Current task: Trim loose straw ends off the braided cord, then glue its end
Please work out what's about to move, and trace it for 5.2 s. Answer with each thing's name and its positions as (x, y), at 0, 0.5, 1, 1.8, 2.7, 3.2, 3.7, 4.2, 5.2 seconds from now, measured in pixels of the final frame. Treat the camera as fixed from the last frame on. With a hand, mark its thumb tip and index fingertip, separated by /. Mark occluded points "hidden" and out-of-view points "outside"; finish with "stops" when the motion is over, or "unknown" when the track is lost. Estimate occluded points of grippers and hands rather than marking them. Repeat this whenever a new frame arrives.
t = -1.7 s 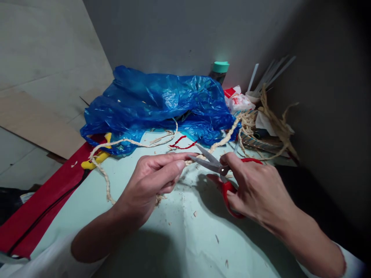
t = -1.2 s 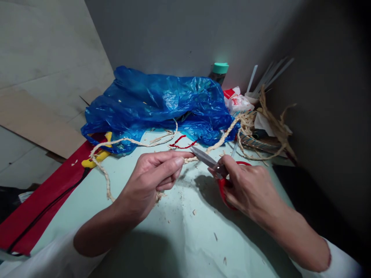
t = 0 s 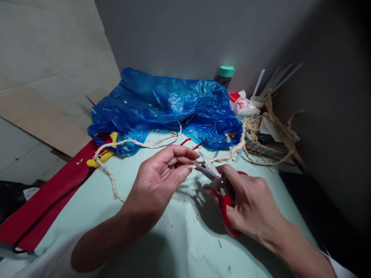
red-handled scissors: (221, 185) (224, 182) (221, 184) (279, 159) (268, 162) (226, 182) (225, 184) (221, 186) (224, 186)
braided straw cord: (193, 165) (189, 168) (203, 160) (217, 179) (203, 158) (198, 164) (195, 168) (189, 168) (199, 164)
left hand: (194, 165)/(197, 159) (197, 167)/(190, 146) (199, 167)/(190, 144) (210, 184)/(211, 191) (192, 165)/(199, 167) (190, 171)/(202, 167) (192, 172)/(204, 172) (192, 169)/(198, 176) (195, 166)/(201, 169)
right hand: (215, 188)/(217, 186) (229, 185)/(225, 176) (231, 185)/(225, 186) (239, 159)/(254, 159) (234, 164)/(246, 169) (220, 188)/(228, 186) (229, 191)/(229, 189) (223, 192)/(221, 195) (211, 184)/(214, 189)

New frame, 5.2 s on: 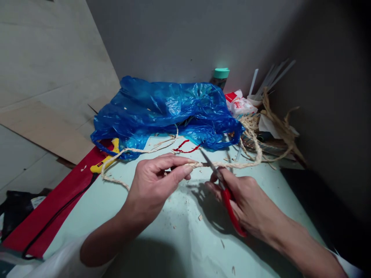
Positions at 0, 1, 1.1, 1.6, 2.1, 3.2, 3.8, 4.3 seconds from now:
red-handled scissors: (223, 185) (269, 157) (270, 158) (238, 177) (228, 177) (225, 179) (227, 175) (242, 169)
braided straw cord: (196, 164) (214, 180) (214, 181) (201, 164) (204, 165) (204, 167) (203, 166) (211, 177)
left hand: (192, 167)/(199, 169) (211, 192)/(213, 184) (205, 188)/(210, 185) (193, 170)/(201, 170) (197, 172)/(209, 162) (204, 176)/(212, 183) (202, 174)/(207, 179) (205, 179)/(208, 193)
right hand: (211, 184)/(214, 189) (234, 158)/(241, 161) (235, 157)/(243, 161) (218, 177)/(231, 179) (226, 180)/(227, 174) (231, 184)/(226, 176) (231, 178)/(227, 178) (214, 175)/(216, 171)

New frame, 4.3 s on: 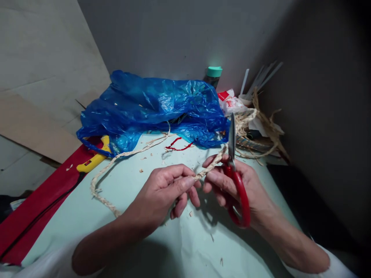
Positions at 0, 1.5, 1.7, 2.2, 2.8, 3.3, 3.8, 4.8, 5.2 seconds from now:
red-handled scissors: (232, 165) (272, 147) (276, 146) (215, 180) (210, 180) (210, 181) (214, 173) (252, 159) (254, 155)
braided straw cord: (202, 174) (206, 164) (203, 165) (182, 155) (202, 160) (200, 160) (192, 166) (207, 177) (203, 173)
left hand: (197, 176)/(199, 190) (195, 172)/(198, 180) (192, 171)/(193, 175) (180, 161)/(180, 160) (191, 178)/(193, 175) (192, 177)/(191, 177) (192, 172)/(188, 172) (197, 182)/(206, 185) (195, 178)/(200, 190)
right hand: (205, 172)/(207, 168) (237, 147)/(247, 146) (239, 145)/(252, 143) (205, 186)/(210, 175) (218, 186)/(211, 176) (222, 189)/(212, 184) (215, 180)/(211, 180) (219, 163)/(231, 165) (226, 155)/(235, 159)

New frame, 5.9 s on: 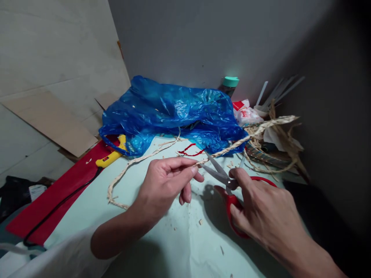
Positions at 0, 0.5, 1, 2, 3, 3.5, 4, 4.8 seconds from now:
red-handled scissors: (231, 184) (227, 186) (240, 186) (225, 188) (221, 189) (252, 172) (280, 169) (229, 186)
braided straw cord: (202, 162) (207, 167) (209, 169) (202, 168) (200, 175) (209, 174) (218, 177) (205, 164)
left hand: (201, 168)/(204, 171) (204, 175)/(209, 174) (206, 175)/(208, 177) (204, 173)/(198, 162) (206, 178)/(200, 159) (209, 182)/(205, 166) (209, 183)/(211, 175) (201, 170)/(205, 169)
right hand: (234, 192)/(233, 185) (237, 191)/(231, 184) (218, 183)/(220, 180) (218, 193)/(227, 190) (225, 193)/(222, 194) (221, 177)/(223, 170) (243, 168)/(250, 164) (226, 191)/(230, 189)

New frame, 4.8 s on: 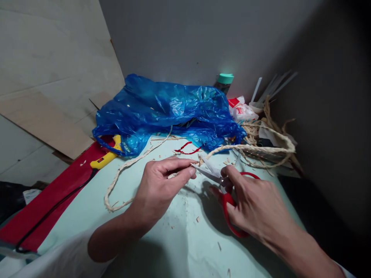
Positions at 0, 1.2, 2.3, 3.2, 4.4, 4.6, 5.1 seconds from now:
red-handled scissors: (225, 183) (220, 184) (244, 178) (274, 165) (280, 165) (272, 168) (223, 182)
braided straw cord: (201, 161) (205, 162) (207, 169) (215, 179) (216, 173) (209, 168) (205, 168)
left hand: (197, 168)/(200, 166) (198, 172)/(199, 178) (204, 177)/(206, 182) (205, 183)/(206, 197) (207, 177)/(214, 173) (201, 171)/(207, 173) (200, 171)/(209, 173)
right hand: (222, 188)/(227, 186) (231, 194)/(223, 191) (219, 175)/(220, 169) (238, 164)/(240, 166) (246, 159)/(257, 164) (239, 164)/(251, 169) (220, 186)/(224, 180)

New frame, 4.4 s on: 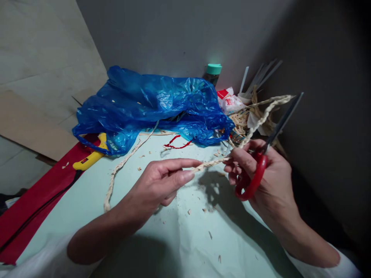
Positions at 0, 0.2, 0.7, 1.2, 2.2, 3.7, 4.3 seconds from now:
red-handled scissors: (264, 152) (257, 156) (213, 173) (213, 174) (255, 149) (244, 154) (246, 154)
braided straw cord: (203, 165) (197, 160) (192, 161) (191, 170) (204, 166) (205, 170) (205, 177)
left hand: (194, 170)/(202, 166) (188, 164)/(195, 166) (187, 164)/(196, 166) (190, 172)/(203, 173) (193, 174)/(199, 177) (195, 176)/(199, 176) (197, 178)/(203, 185)
right hand: (232, 148)/(243, 153) (226, 155)/(238, 158) (210, 177)/(214, 171) (219, 178)/(216, 175) (225, 154)/(231, 147) (213, 165)/(226, 160) (214, 170)/(228, 162)

